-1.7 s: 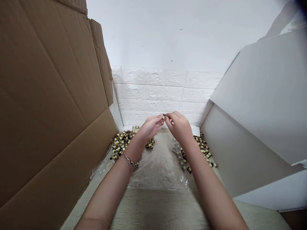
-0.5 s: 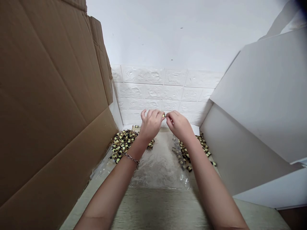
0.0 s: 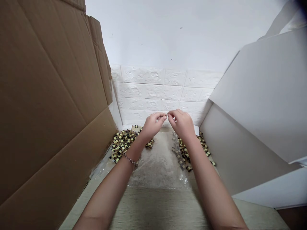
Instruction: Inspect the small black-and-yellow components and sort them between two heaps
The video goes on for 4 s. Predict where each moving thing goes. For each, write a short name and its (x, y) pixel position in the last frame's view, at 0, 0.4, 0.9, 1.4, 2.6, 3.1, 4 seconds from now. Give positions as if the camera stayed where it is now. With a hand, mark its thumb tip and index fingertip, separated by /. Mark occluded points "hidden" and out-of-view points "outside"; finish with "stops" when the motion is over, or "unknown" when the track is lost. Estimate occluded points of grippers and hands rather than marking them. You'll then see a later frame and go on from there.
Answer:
right hand: (169, 115)/(167, 116) (169, 115)/(167, 116) (168, 116)/(166, 116) (166, 117)/(165, 118) (181, 112)/(177, 113) (181, 112)/(176, 109) (173, 115)/(170, 115)

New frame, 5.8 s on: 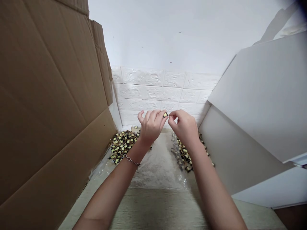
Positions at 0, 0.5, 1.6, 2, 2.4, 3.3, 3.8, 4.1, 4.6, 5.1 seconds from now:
left hand: (167, 118)/(166, 112) (169, 119)/(170, 115) (167, 115)/(169, 118) (167, 115)/(167, 111) (168, 118)/(167, 112) (167, 118)/(169, 112) (169, 114)/(172, 115) (167, 112)/(171, 117) (167, 115)/(172, 118) (162, 110)/(167, 114)

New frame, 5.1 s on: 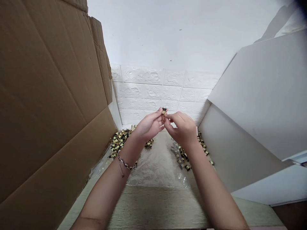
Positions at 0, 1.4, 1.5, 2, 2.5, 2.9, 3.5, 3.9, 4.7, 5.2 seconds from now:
small black-and-yellow component: (164, 111) (169, 113) (169, 114) (168, 114) (168, 114) (166, 112) (171, 118) (172, 118) (171, 114) (171, 117)
left hand: (162, 108)/(168, 113) (172, 116)/(172, 112) (172, 116)/(173, 112) (171, 117)/(172, 113) (170, 117)/(171, 113) (168, 115)/(169, 111) (174, 121)/(174, 116) (176, 123)/(174, 116) (173, 117)/(173, 114) (169, 113)/(172, 118)
right hand: (168, 119)/(165, 119) (178, 109)/(177, 113) (178, 109)/(177, 114) (179, 110)/(177, 107) (176, 112)/(175, 112) (174, 113)/(175, 115) (179, 110)/(182, 120) (179, 111)/(182, 120) (178, 111)/(178, 119) (177, 111)/(178, 121)

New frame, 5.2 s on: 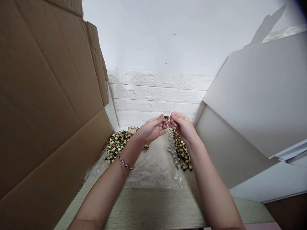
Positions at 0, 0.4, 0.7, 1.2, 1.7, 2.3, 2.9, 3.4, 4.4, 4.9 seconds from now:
small black-and-yellow component: (166, 119) (166, 120) (166, 120) (165, 130) (160, 129) (162, 121) (164, 115) stops
left hand: (164, 114)/(167, 120) (164, 115)/(168, 121) (163, 115)/(169, 121) (167, 129)/(165, 134) (165, 135)/(156, 136) (165, 122)/(163, 122) (169, 118)/(166, 114) (169, 119)/(168, 114) stops
right hand: (171, 112)/(173, 122) (172, 113)/(173, 121) (173, 112)/(173, 121) (164, 122)/(168, 131) (160, 128)/(165, 135) (163, 120)/(165, 124) (171, 113)/(170, 121) (173, 112)/(171, 119) (173, 112)/(170, 118) (171, 114)/(172, 123)

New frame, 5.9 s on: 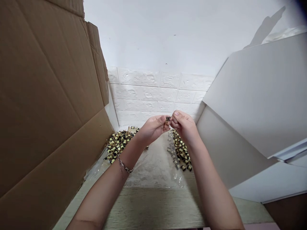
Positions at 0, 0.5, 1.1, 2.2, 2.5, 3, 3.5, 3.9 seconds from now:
small black-and-yellow component: (168, 120) (168, 126) (164, 119) (171, 117) (169, 116) stops
left hand: (166, 116)/(173, 122) (171, 130)/(169, 129) (167, 121)/(163, 121) (171, 116)/(174, 117) (165, 111)/(171, 119) (168, 112)/(171, 118) (168, 114)/(173, 118) (167, 113)/(171, 118)
right hand: (176, 111)/(177, 123) (167, 119)/(170, 128) (166, 117)/(171, 125) (177, 113)/(179, 126) (173, 116)/(172, 124) (175, 116)/(171, 117) (174, 117)/(169, 119) (172, 117)/(168, 119)

